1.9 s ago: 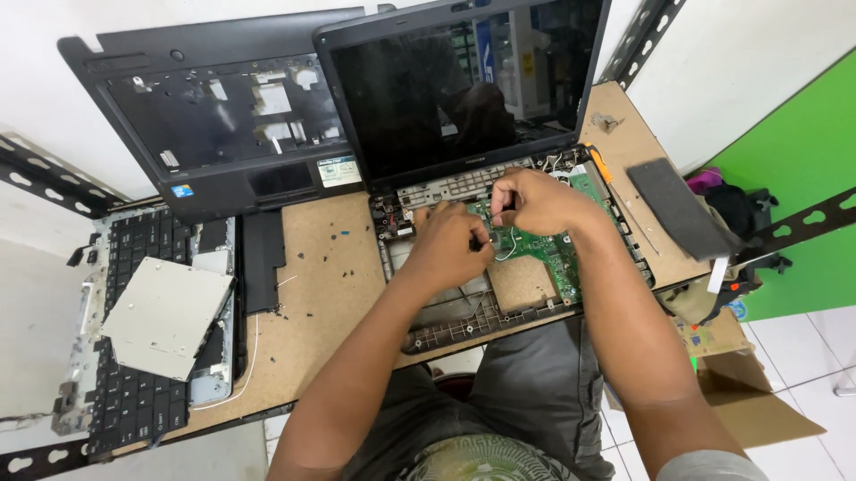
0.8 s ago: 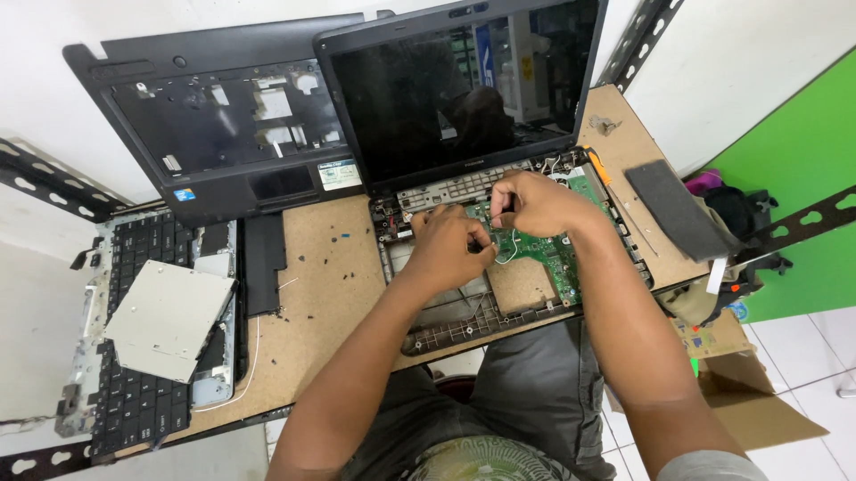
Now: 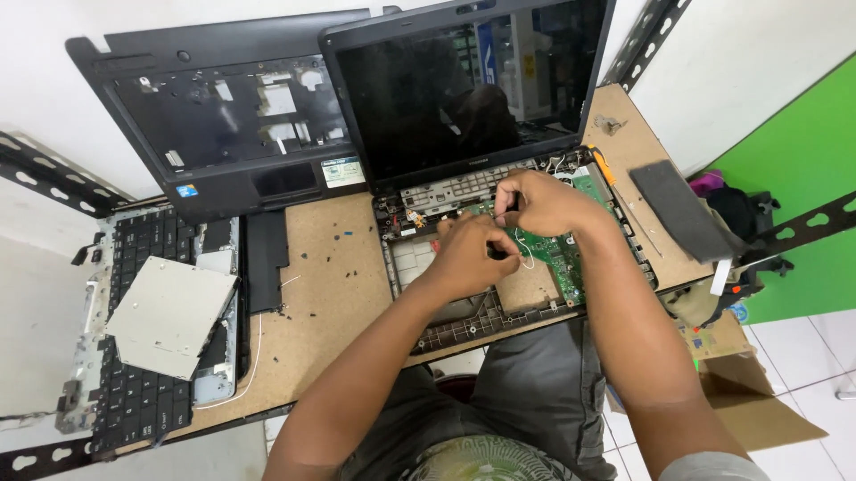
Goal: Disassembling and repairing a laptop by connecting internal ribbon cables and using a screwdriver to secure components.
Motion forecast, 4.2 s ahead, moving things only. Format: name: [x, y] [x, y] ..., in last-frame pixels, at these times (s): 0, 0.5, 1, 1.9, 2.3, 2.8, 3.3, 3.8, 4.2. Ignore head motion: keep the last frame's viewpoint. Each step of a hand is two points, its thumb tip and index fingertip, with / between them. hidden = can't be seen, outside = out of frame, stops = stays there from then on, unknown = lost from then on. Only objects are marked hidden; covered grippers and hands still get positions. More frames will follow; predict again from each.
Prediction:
thin white antenna wire: [524, 247] [518, 234] [516, 248] [516, 246] [516, 246] [514, 244] [511, 239] stops
left hand: [519, 261]/[514, 260] [527, 262]/[521, 258] [480, 247]/[468, 255] [482, 250]/[469, 271] [488, 248]/[474, 272] [484, 235]/[475, 261] [487, 228]/[494, 228] [487, 228]/[487, 238] [489, 227]/[489, 231]

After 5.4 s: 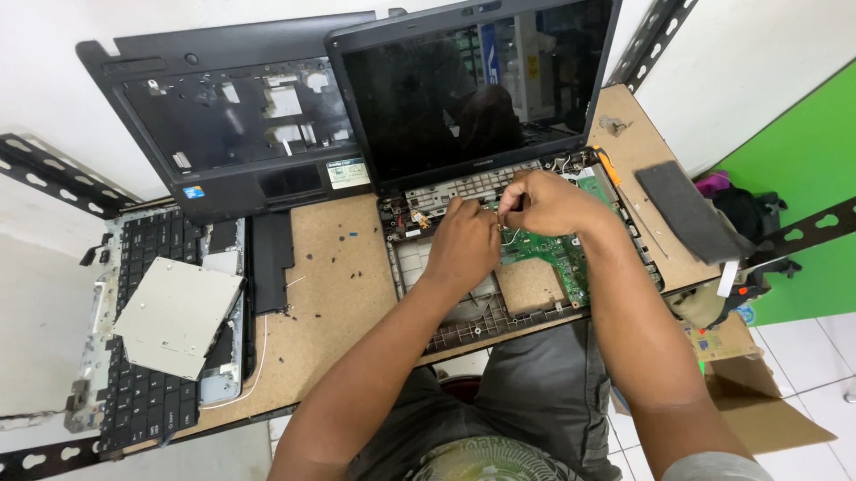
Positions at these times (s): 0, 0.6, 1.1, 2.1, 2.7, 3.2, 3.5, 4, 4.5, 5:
left hand: [493, 229]/[491, 231] [495, 226]/[490, 228] [497, 228]/[493, 229] [495, 229]/[492, 231] [494, 229]/[490, 232] [494, 229]/[492, 233] [484, 238]/[481, 250] [469, 248]/[469, 245] [464, 227]/[467, 230] [458, 211]/[464, 207]
right hand: [507, 225]/[504, 224] [507, 222]/[504, 221] [508, 220]/[507, 222] [502, 225]/[502, 224] [504, 224]/[498, 226] [503, 224]/[502, 221] [503, 215]/[501, 218] [510, 177]/[513, 209] [509, 182]/[507, 203] [501, 211]/[499, 215]

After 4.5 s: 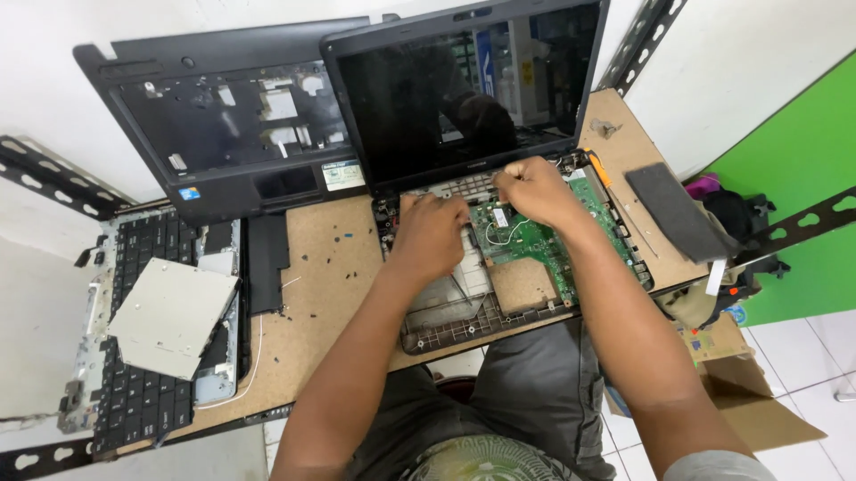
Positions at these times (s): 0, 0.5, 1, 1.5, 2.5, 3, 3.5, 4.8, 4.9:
left hand: [457, 228]/[460, 230] [451, 212]/[457, 208] [454, 208]/[456, 201] [481, 215]/[478, 215] [467, 225]/[477, 219] stops
right hand: [501, 183]/[499, 204] [493, 212]/[491, 215] [492, 217]/[488, 217] [496, 208]/[491, 210] [499, 209]/[487, 205] [500, 208]/[487, 204] [499, 213]/[486, 206] stops

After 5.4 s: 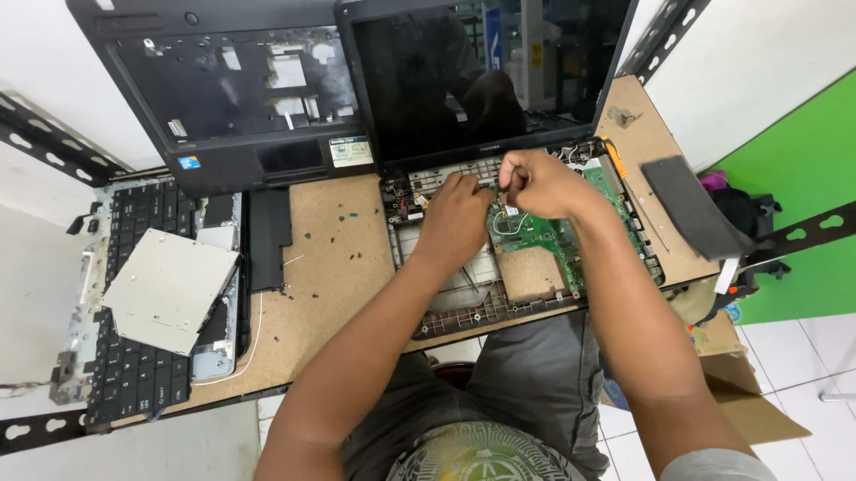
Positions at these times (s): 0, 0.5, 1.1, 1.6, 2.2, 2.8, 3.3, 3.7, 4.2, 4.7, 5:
red-handled screwdriver: [467, 271] [467, 271] [467, 271] [467, 271] [467, 271] [452, 251] [515, 232] [559, 255] [555, 258] [559, 192] [486, 223]
left hand: [477, 210]/[488, 201] [476, 210]/[486, 202] [477, 212]/[488, 201] [479, 208]/[485, 203] [487, 202]/[489, 192] [428, 172]/[444, 173] [426, 173]/[442, 175] [425, 169]/[441, 171] [430, 169]/[449, 174] stops
right hand: [511, 205]/[506, 194] [514, 203]/[506, 193] [511, 202]/[508, 194] [512, 204]/[506, 194] [523, 196]/[502, 178] [454, 260]/[453, 245] [513, 243]/[504, 201] [558, 207]/[555, 237] [553, 205]/[550, 234] [551, 181]/[548, 185] [480, 228]/[477, 223]

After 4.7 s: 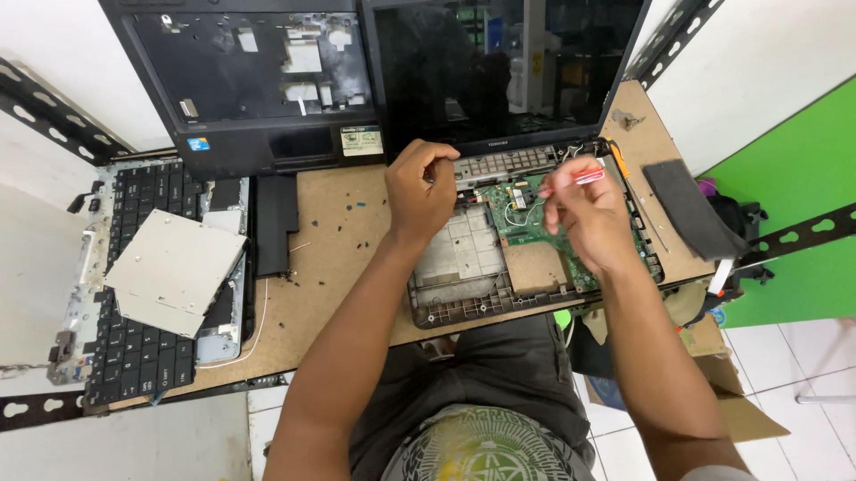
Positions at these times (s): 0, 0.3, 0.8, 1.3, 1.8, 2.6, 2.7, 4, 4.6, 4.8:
red-handled screwdriver: [567, 186] [494, 215] [486, 217] [484, 222] [540, 175] [546, 171] [550, 174] [553, 197] [546, 185] [544, 185]
left hand: [439, 153]/[461, 158] [440, 152]/[462, 159] [440, 157]/[461, 160] [443, 158]/[463, 163] [481, 189]/[500, 183] [492, 202]/[496, 195] [492, 193]/[496, 187] [493, 200]/[495, 188] stops
right hand: [560, 174]/[558, 178] [489, 218]/[486, 213] [475, 217]/[478, 216] [473, 224]/[477, 222] [526, 170]/[529, 172] [532, 167]/[536, 169] [534, 169]/[538, 167] [536, 197]/[542, 195] [536, 183]/[539, 178] [534, 182]/[537, 178]

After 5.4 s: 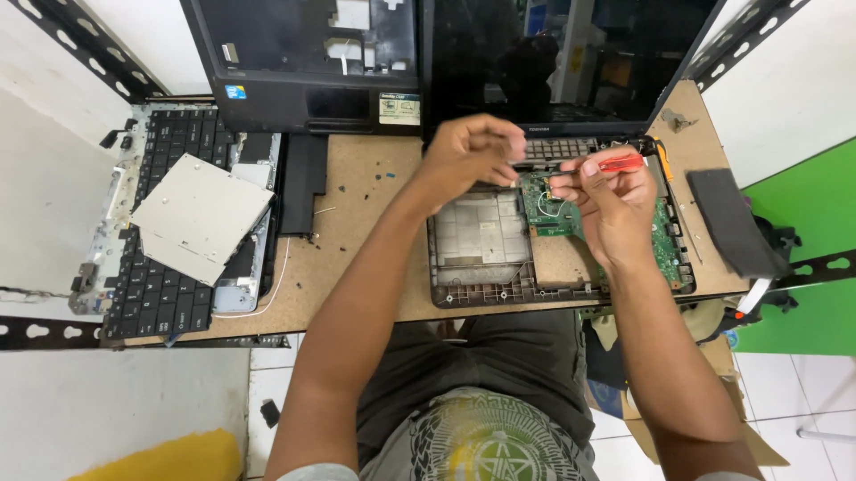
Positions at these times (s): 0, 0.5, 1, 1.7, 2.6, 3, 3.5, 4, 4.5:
red-handled screwdriver: [595, 168] [573, 175] [567, 177] [615, 160] [624, 151] [580, 149] [598, 144] [637, 159] [662, 159]
left hand: [520, 152]/[522, 132] [378, 94]/[386, 110] [278, 144]/[331, 153] [531, 196]/[526, 176] [554, 230]/[542, 190] stops
right hand: [588, 163]/[588, 161] [565, 169]/[566, 168] [555, 173]/[558, 170] [621, 148]/[623, 152] [621, 139]/[627, 142] [568, 142]/[578, 139] [587, 136]/[595, 133] [627, 154]/[636, 151] [655, 149]/[659, 148]

